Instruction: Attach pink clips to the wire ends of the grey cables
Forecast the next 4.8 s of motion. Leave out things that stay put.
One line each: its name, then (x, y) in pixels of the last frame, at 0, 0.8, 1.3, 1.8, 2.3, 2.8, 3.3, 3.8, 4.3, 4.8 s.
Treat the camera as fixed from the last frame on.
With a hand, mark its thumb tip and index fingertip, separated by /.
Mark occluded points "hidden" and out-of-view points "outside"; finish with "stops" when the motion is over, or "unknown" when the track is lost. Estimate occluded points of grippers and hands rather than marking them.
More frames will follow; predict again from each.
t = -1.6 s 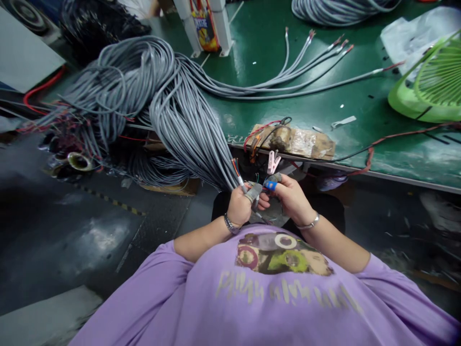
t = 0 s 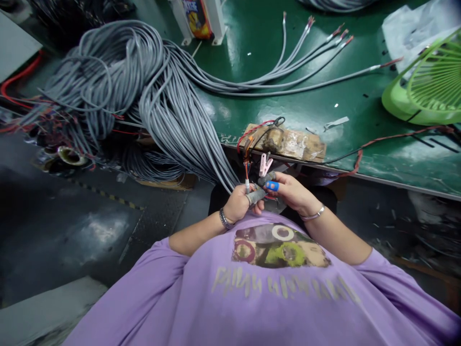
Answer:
left hand: (266, 191)/(261, 201) (267, 202)/(259, 210) (263, 190)/(257, 196) (264, 187)/(257, 193) (261, 191)/(256, 197) (262, 182)/(257, 191) (262, 185)/(257, 194) (259, 180)/(256, 184) (261, 180)/(257, 188) (261, 183)/(258, 191)
right hand: (267, 185)/(267, 184) (269, 187)/(267, 186) (273, 158)/(267, 170) (273, 148)/(262, 162) (282, 149)/(262, 167) (272, 152)/(262, 166) (280, 149)/(261, 166) (277, 151)/(262, 166) (274, 149)/(256, 164) (275, 146)/(262, 162)

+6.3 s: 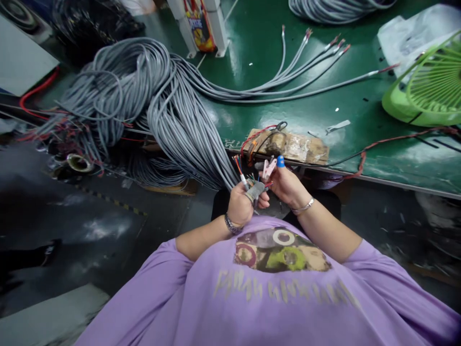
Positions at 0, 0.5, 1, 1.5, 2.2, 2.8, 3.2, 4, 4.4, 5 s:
left hand: (264, 184)/(262, 189) (269, 186)/(264, 192) (261, 188)/(258, 194) (266, 191)/(264, 199) (263, 190)/(261, 198) (263, 191)/(259, 198) (260, 191)/(259, 198) (269, 184)/(265, 191) (266, 190)/(263, 196) (264, 183)/(262, 189)
right hand: (279, 153)/(265, 169) (277, 154)/(263, 167) (275, 194)/(266, 188) (262, 184)/(266, 188) (259, 186)/(264, 189) (259, 189)/(263, 189) (283, 166)/(285, 173) (277, 151)/(264, 166) (286, 152)/(266, 170) (277, 153)/(261, 168)

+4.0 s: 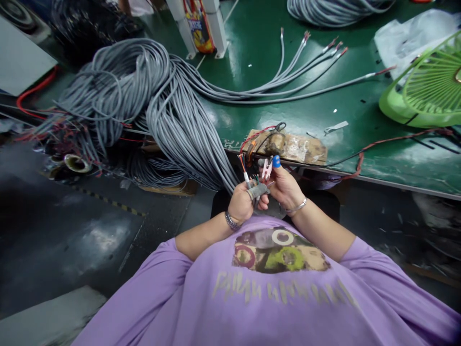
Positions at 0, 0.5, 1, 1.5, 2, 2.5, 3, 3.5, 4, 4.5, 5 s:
left hand: (268, 184)/(264, 191) (265, 189)/(262, 196) (263, 183)/(261, 189) (264, 185)/(261, 192) (270, 196)/(265, 201) (265, 190)/(261, 196) (257, 185)/(256, 192) (263, 183)/(261, 189) (265, 186)/(262, 191) (260, 182)/(257, 186) (265, 190)/(260, 190)
right hand: (276, 151)/(263, 166) (285, 152)/(265, 169) (276, 153)/(261, 168) (281, 151)/(265, 167) (261, 189)/(263, 188) (264, 188)/(265, 188) (267, 180)/(271, 185) (277, 159)/(269, 172) (283, 153)/(266, 168) (277, 154)/(265, 168) (273, 156)/(265, 165)

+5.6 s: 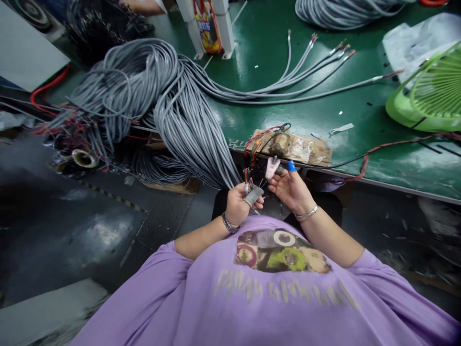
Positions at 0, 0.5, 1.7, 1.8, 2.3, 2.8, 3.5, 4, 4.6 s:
left hand: (261, 189)/(260, 193) (268, 190)/(271, 195) (266, 191)/(264, 198) (264, 189)/(263, 194) (270, 195)/(264, 200) (270, 194)/(266, 202) (272, 198)/(264, 207) (267, 193)/(260, 202) (267, 188)/(266, 193)
right hand: (290, 158)/(275, 171) (291, 178)/(288, 177) (268, 187)/(271, 190) (266, 188)/(270, 190) (265, 189)/(269, 190) (261, 192)/(265, 189) (264, 189)/(266, 190) (279, 180)/(274, 188) (278, 157)/(274, 171)

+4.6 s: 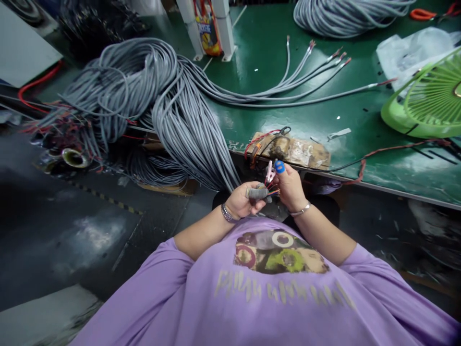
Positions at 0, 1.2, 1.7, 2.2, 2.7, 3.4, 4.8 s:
left hand: (268, 191)/(266, 196) (270, 192)/(269, 195) (269, 196)/(267, 201) (270, 195)/(263, 202) stops
right hand: (278, 160)/(274, 174) (285, 155)/(267, 171) (290, 155)/(268, 170) (272, 177)/(267, 183) (267, 194)/(268, 192) (262, 195)/(265, 191) (281, 164)/(269, 177)

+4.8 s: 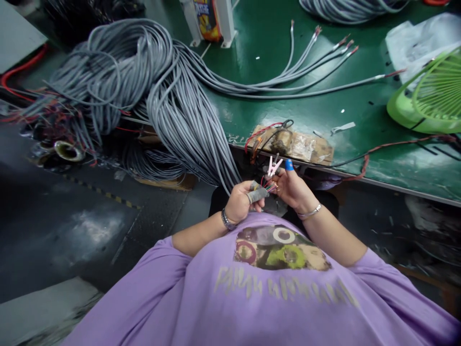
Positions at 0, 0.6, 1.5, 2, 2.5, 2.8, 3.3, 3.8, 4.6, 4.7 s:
right hand: (282, 159)/(269, 172) (281, 150)/(270, 162) (284, 151)/(268, 166) (285, 149)/(270, 164) (282, 153)/(269, 162) (287, 150)/(267, 166) (290, 149)/(269, 163) (274, 187)/(272, 188) (268, 187)/(269, 185) (269, 187)/(269, 185)

